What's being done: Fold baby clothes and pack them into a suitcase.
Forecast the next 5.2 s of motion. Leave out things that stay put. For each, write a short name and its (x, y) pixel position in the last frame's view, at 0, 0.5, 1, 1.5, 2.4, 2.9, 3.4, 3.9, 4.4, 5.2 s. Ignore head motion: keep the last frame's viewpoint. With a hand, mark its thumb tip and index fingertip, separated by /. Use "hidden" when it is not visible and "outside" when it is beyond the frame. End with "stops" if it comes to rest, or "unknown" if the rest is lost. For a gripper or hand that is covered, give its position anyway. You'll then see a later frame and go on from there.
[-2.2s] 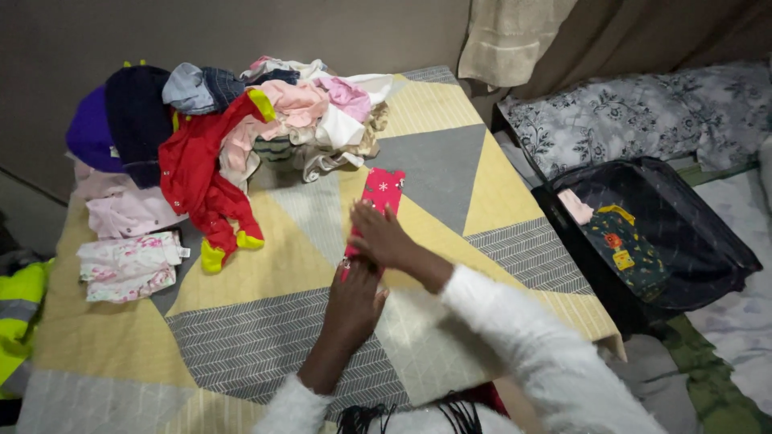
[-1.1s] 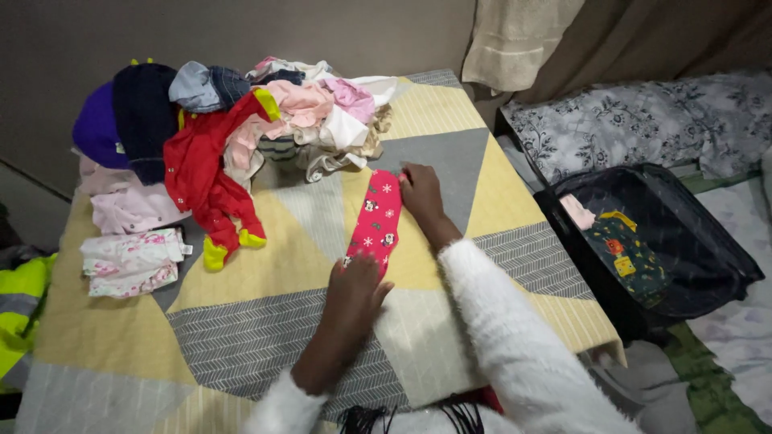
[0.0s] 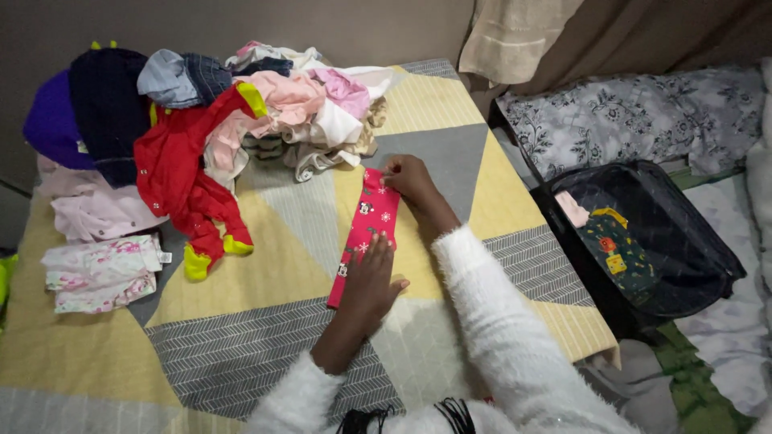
pink Minnie Mouse baby leggings: (367, 233) (366, 233) (364, 237) (363, 249) (359, 267) (355, 272) (359, 270) (362, 267) (358, 277) (378, 211)
left hand: (407, 282)/(388, 243) (407, 283)/(388, 244) (406, 285)/(387, 246) (399, 337)/(375, 291) (319, 303)/(328, 284) (325, 315)/(308, 298) (340, 314)/(343, 299) (343, 323)/(344, 315) (342, 322)/(348, 309) (374, 228)/(373, 216)
right hand: (383, 183)/(386, 177) (374, 189)/(382, 164) (377, 191)/(381, 182) (368, 194)/(369, 184) (347, 303)/(347, 296) (345, 310)/(352, 306) (342, 266)/(333, 247) (332, 282)/(337, 250) (356, 238)/(363, 207) (380, 185)/(375, 180)

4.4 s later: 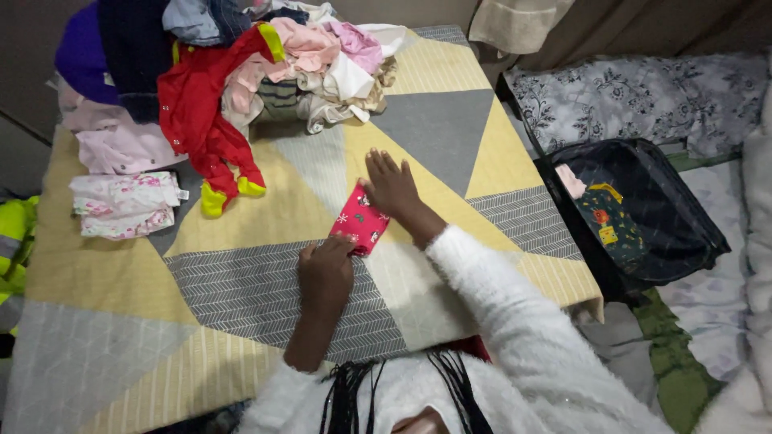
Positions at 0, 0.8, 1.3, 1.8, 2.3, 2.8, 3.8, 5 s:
pink Minnie Mouse baby leggings: (362, 219) (383, 160) (377, 152) (379, 156) (386, 165) (381, 160) (380, 152) (390, 134)
left hand: (346, 256)/(352, 244) (379, 173)/(378, 162) (392, 198)/(387, 172) (387, 163)/(383, 164) (389, 157)/(382, 129) (377, 154)/(349, 126) (365, 145)/(348, 121) (385, 140)/(390, 135)
right hand: (360, 185)/(369, 156) (385, 137)/(381, 131) (370, 151)/(367, 142) (394, 132)/(390, 115) (392, 132)/(388, 117) (394, 132)/(400, 110) (394, 141)/(393, 111) (401, 132)/(398, 129)

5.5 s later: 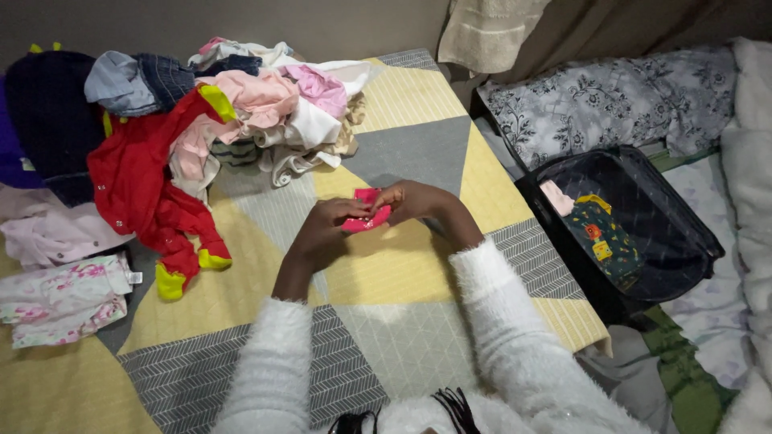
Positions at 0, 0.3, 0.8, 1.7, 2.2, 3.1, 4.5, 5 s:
pink Minnie Mouse baby leggings: (367, 212) (376, 214) (383, 231) (383, 232) (382, 225) (376, 219) (368, 221) (375, 212)
left hand: (363, 226)/(369, 214) (369, 233)/(380, 204) (359, 211)/(359, 189) (362, 216)/(360, 212) (378, 239)/(377, 227) (356, 207)/(361, 203) (359, 213)/(355, 212) (357, 203)/(356, 190)
right hand: (386, 227)/(369, 217) (396, 226)/(379, 217) (408, 239)/(391, 238) (407, 233)/(385, 229) (397, 219)/(386, 215) (384, 202)/(392, 201) (369, 217)/(377, 188) (379, 201)/(380, 190)

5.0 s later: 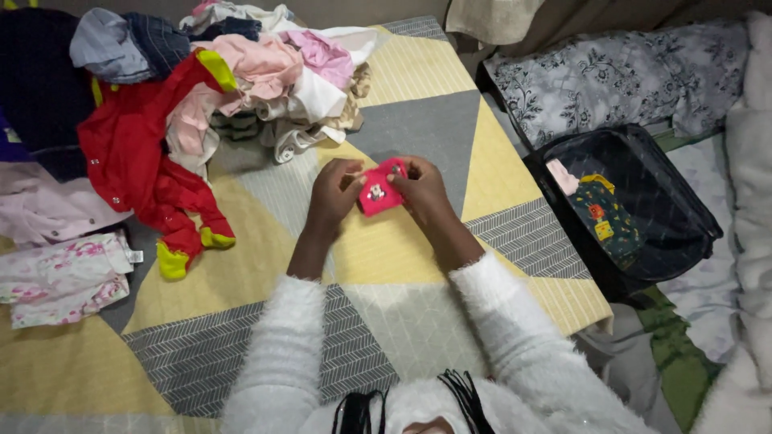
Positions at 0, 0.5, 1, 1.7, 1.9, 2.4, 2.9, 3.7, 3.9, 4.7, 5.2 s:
pink Minnie Mouse baby leggings: (381, 188) (374, 175) (374, 184) (370, 192) (368, 193) (373, 186) (372, 185) (365, 189) (359, 174) (373, 171) (368, 186)
left hand: (363, 179)/(362, 165) (361, 174)/(357, 153) (368, 190)/(362, 168) (342, 162)/(350, 178) (345, 163)/(353, 180) (361, 178)/(359, 157) (351, 173)/(358, 170) (343, 169)/(361, 167) (347, 178)/(344, 155) (327, 161)/(348, 165) (351, 178)/(352, 159)
right hand: (386, 177)/(386, 165) (387, 178)/(394, 168) (380, 176)/(381, 164) (377, 176)/(371, 164) (385, 171)/(373, 170) (388, 169)/(382, 161) (391, 163)/(382, 164) (369, 207)/(372, 195) (375, 193)/(375, 157) (381, 183)/(393, 174) (394, 173)/(379, 167)

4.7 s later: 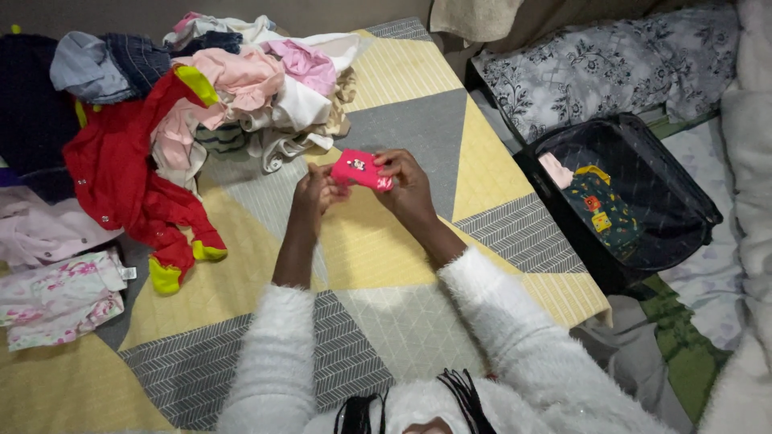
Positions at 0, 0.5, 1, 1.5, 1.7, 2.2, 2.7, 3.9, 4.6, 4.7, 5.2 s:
pink Minnie Mouse baby leggings: (361, 171) (357, 186) (360, 185) (366, 182) (375, 180) (435, 183) (515, 157) (542, 143) (584, 134) (582, 138) (544, 151)
left hand: (315, 164)/(337, 167) (340, 180)/(341, 161) (342, 180)/(344, 163) (344, 181)/(338, 165) (360, 188)/(351, 163) (407, 188)/(409, 161) (490, 163)/(488, 133) (520, 154)/(523, 137) (509, 166)/(518, 156) stops
right hand: (369, 182)/(380, 173) (380, 172)/(365, 167) (368, 180)/(366, 164) (374, 175)/(371, 165) (381, 172)/(377, 165) (436, 182)/(435, 172) (518, 151)/(522, 147) (545, 147)/(547, 143) (572, 174)/(568, 170) (565, 159)/(562, 157) (541, 163)/(538, 165)

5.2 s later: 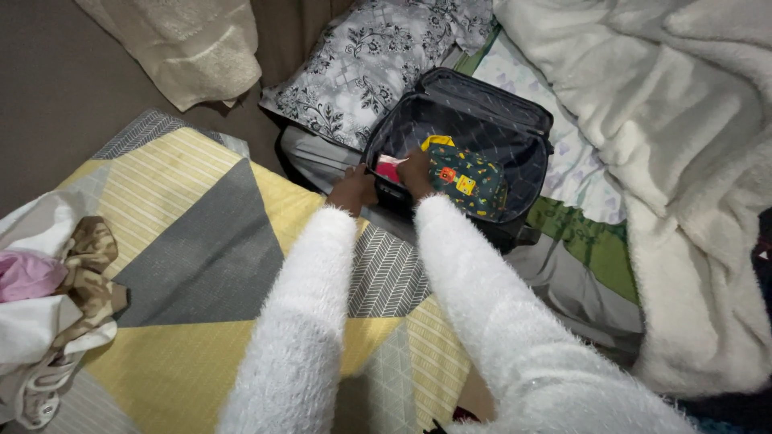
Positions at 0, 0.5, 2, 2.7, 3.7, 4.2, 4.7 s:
pink Minnie Mouse baby leggings: (387, 170) (377, 173) (400, 185) stops
left hand: (371, 199)/(372, 185) (363, 192)/(370, 179) outside (126, 354)/(66, 363) (100, 346)/(104, 349) (102, 346)/(105, 338) (96, 349)/(100, 336)
right hand: (394, 177)/(393, 179) (381, 168)/(390, 164) (239, 246)/(240, 218) (145, 319)/(144, 289) (108, 303)/(104, 294) (121, 291)/(99, 287) (74, 308)/(39, 283)

